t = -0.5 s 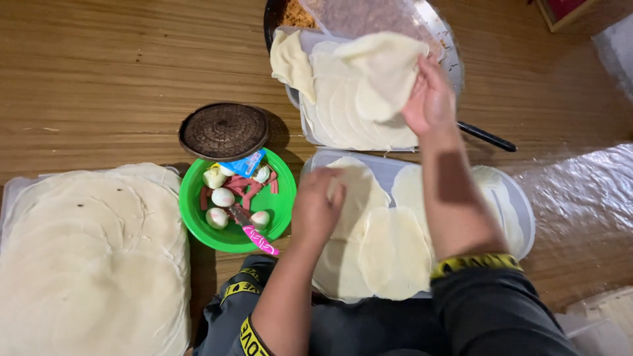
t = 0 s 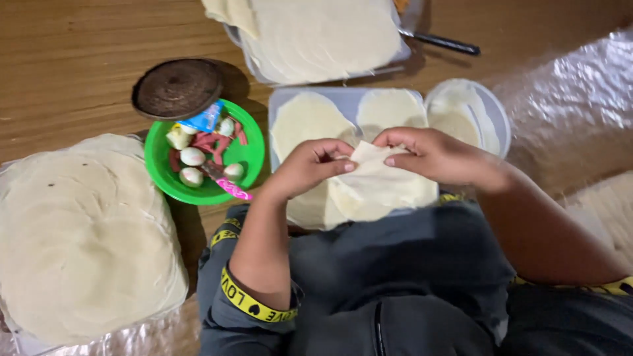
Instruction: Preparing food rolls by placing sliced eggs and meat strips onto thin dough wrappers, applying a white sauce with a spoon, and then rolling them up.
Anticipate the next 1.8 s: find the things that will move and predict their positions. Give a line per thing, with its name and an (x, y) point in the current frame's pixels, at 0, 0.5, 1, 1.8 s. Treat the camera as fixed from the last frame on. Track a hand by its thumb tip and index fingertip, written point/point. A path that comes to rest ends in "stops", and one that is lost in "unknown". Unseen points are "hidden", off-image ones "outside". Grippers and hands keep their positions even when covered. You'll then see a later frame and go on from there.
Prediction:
thin round dough wrapper: (380, 182) (395, 191) (378, 120) (332, 111)
left hand: (351, 168)/(353, 154) (372, 163)/(369, 159) (369, 148)/(367, 143) (157, 135)/(153, 134)
right hand: (392, 166)/(381, 154) (428, 171)/(427, 164) (404, 149)/(404, 142) (231, 159)/(224, 151)

